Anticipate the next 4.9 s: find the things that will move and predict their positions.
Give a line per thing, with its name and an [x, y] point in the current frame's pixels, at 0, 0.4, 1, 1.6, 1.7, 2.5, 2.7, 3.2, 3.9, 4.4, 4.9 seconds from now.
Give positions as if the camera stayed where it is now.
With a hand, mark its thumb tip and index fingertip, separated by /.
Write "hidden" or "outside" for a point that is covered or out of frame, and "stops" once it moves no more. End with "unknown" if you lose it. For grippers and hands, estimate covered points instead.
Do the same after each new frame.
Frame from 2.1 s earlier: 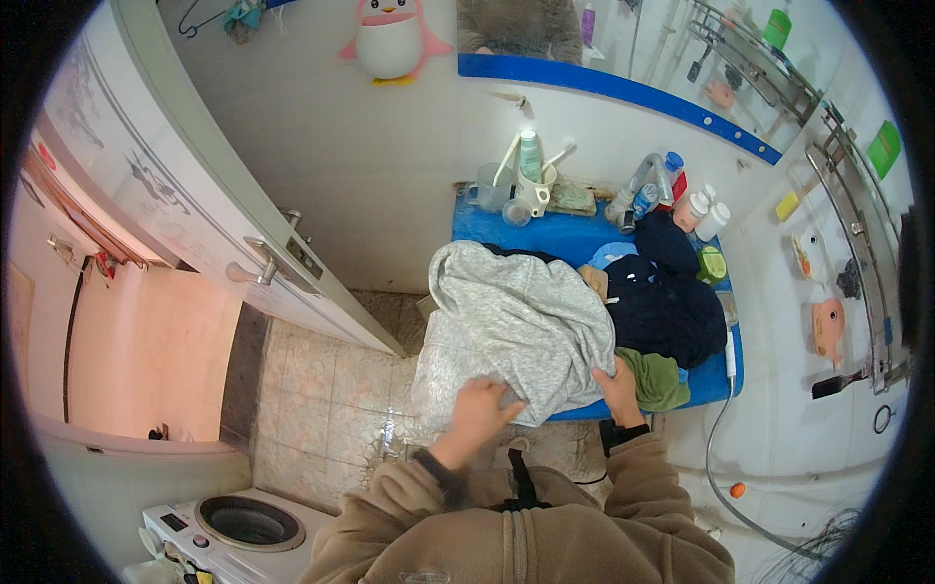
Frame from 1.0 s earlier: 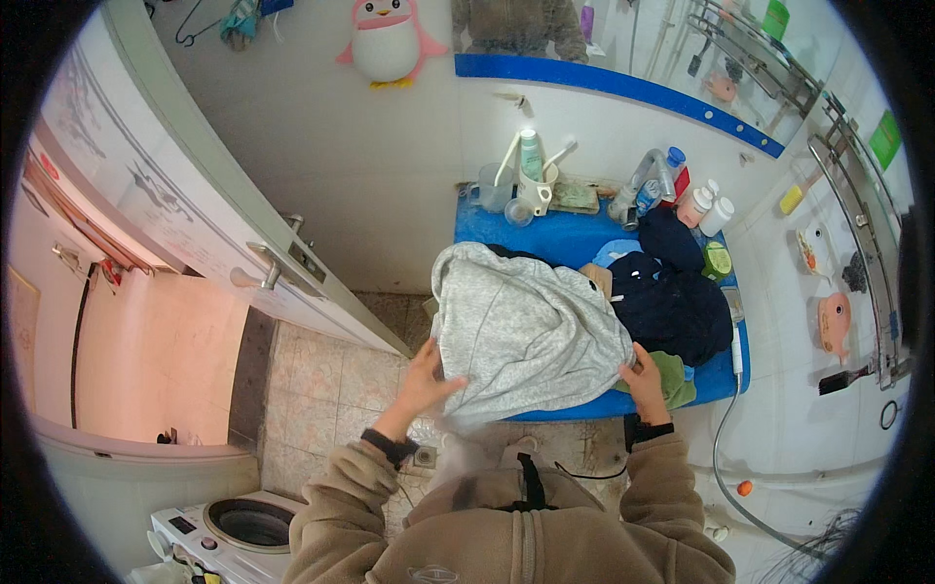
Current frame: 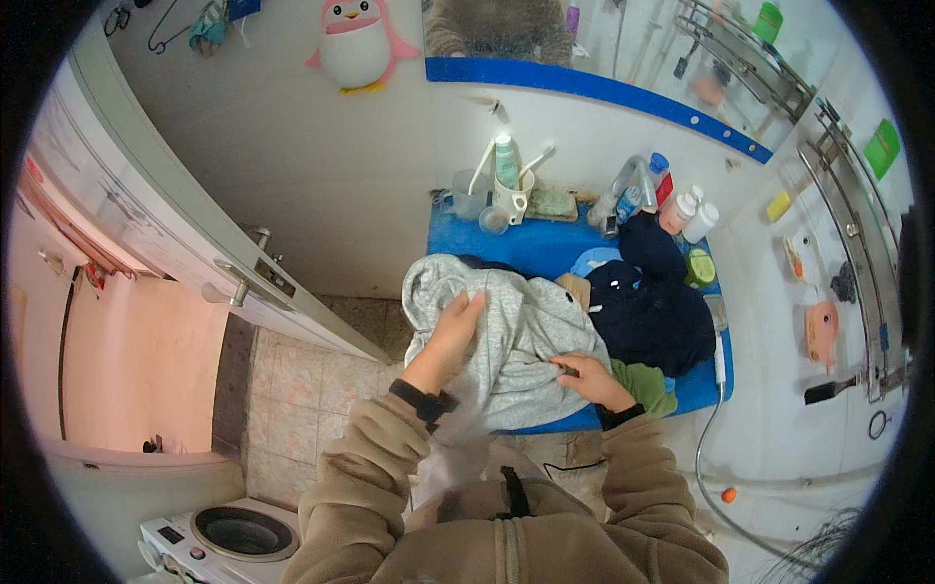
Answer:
light grey sweatshirt bundle: [504, 339] [500, 341] [494, 343] [490, 344] [490, 346] [476, 350] [482, 348] [483, 345] [485, 343] [496, 342] [483, 355]
tan soap block: [574, 289] [570, 288] [568, 285] [570, 265] [570, 262] [478, 314] [496, 287] [509, 330] [533, 344] [630, 258] [630, 258]
left hand: [478, 293]/[480, 292] [480, 422]/[447, 379] [413, 392]/[426, 386] [462, 420]/[462, 403] [464, 420]/[462, 401] [486, 423]/[474, 394] [489, 420]/[472, 390] [484, 426]/[473, 394] [468, 429]/[456, 402] [451, 425]/[438, 415] [441, 416]/[429, 379]
right hand: [561, 371]/[556, 353] [566, 290]/[582, 275] [572, 276]/[582, 268] [586, 258]/[588, 252] [591, 253]/[585, 248] [499, 328]/[484, 291] [502, 313]/[501, 254] [515, 349]/[511, 309] [532, 351]/[535, 315] [583, 292]/[591, 266] [535, 378]/[534, 340]

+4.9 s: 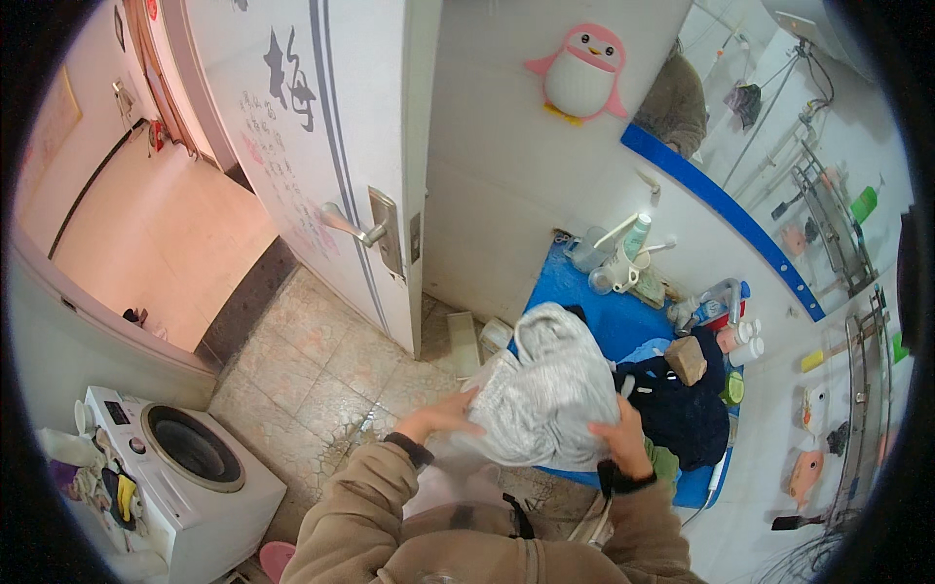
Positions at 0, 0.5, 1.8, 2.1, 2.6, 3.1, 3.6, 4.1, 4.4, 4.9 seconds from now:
light grey sweatshirt bundle: [548, 391] [553, 413] [384, 421] [379, 404] [321, 409] [299, 362] [263, 344] [233, 339] [237, 324] [242, 299]
left hand: [483, 431]/[478, 392] [476, 443]/[470, 420] [440, 469]/[446, 441] [306, 494]/[285, 475] [225, 454]/[237, 430] [236, 410]/[258, 397] [207, 392]/[215, 377] [184, 391]/[190, 399] [169, 407]/[159, 417] [173, 415]/[166, 421]
right hand: [590, 427]/[599, 395] [583, 457]/[606, 437] [450, 435]/[445, 412] [421, 426]/[414, 402] [362, 401]/[350, 391] [327, 340]/[318, 342] [274, 326]/[274, 328] [239, 322]/[243, 327] [241, 311]/[245, 318] [244, 289]/[249, 297]

